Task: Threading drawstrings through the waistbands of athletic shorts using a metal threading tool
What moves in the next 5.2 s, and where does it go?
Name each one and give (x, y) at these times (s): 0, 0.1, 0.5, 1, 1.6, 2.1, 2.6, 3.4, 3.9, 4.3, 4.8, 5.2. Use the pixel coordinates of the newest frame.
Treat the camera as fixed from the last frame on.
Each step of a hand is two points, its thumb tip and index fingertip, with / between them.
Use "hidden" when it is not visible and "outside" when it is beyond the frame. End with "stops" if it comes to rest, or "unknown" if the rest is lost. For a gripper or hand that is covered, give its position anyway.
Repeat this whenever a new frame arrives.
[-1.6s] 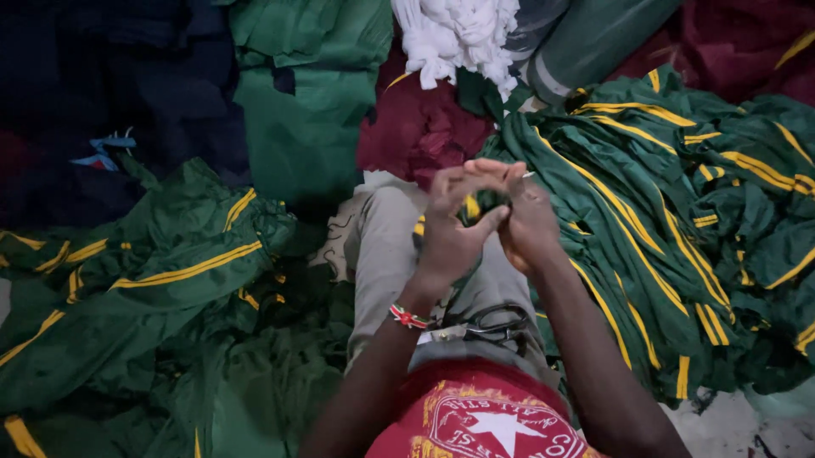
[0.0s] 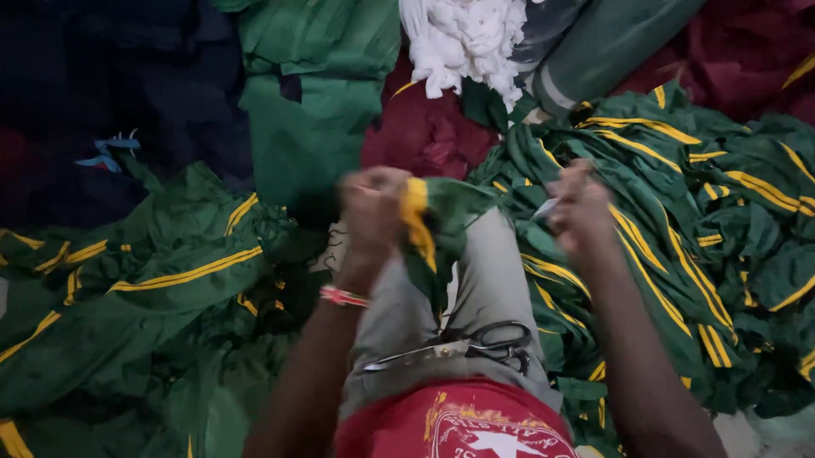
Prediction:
green shorts with yellow stripes: (443, 223) (374, 223) (462, 189) (472, 235) (472, 223) (467, 217) (440, 212) (477, 221) (506, 221) (469, 252) stops
black-handled metal scissors: (461, 347) (461, 347) (461, 347) (461, 347) (461, 347) (461, 347) (461, 347) (461, 347) (461, 347) (438, 350) (432, 349) (443, 292)
thin metal threading tool: (545, 207) (542, 206) (529, 197) (503, 179) (515, 178) (502, 149) (501, 197) (567, 250) (521, 283) (485, 309) (469, 300) (456, 293)
dark green drawstring: hidden (430, 181) (435, 181) (442, 181) (455, 182) hidden hidden hidden hidden (440, 219) (387, 239) (372, 250)
left hand: (397, 180)/(386, 194) (305, 170)/(294, 183) (484, 202)/(488, 200) (455, 209)/(486, 178) (415, 172)/(413, 180) (452, 203)/(474, 161) (380, 137)/(381, 139) (394, 155)/(382, 160) (478, 158)/(480, 184) (438, 206)/(437, 219) (378, 249)/(383, 257) (362, 259)/(368, 271)
right hand: (588, 180)/(578, 194) (633, 218)/(638, 205) (509, 167)/(501, 178) (489, 226)/(507, 219) (514, 205)/(533, 202) (497, 196)/(525, 191) (488, 229)/(488, 226) (556, 267)/(562, 271) (610, 235)/(592, 224) (487, 362)/(492, 328) (489, 361)/(487, 334) (468, 320)/(481, 318)

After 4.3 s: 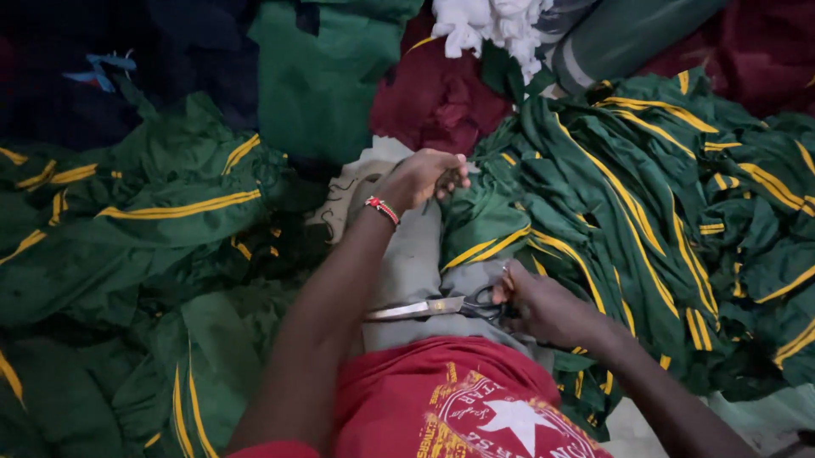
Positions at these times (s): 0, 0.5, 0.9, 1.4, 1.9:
black-handled metal scissors: (453, 305) (452, 301) (468, 247) (436, 264) (463, 304)
thin metal threading tool: (506, 270) (491, 259) (479, 251) (463, 240) hidden
dark green drawstring: (469, 176) (413, 189) (397, 198) (381, 221) (488, 179)
left hand: (468, 162)/(466, 175) (403, 198)/(406, 207) (385, 206)/(390, 219) (361, 207)/(367, 208) (487, 195)/(490, 195)
right hand: (501, 322)/(511, 288) (506, 319)/(508, 293) (488, 278)/(501, 278) (467, 294)/(468, 273) (503, 289)/(536, 276)

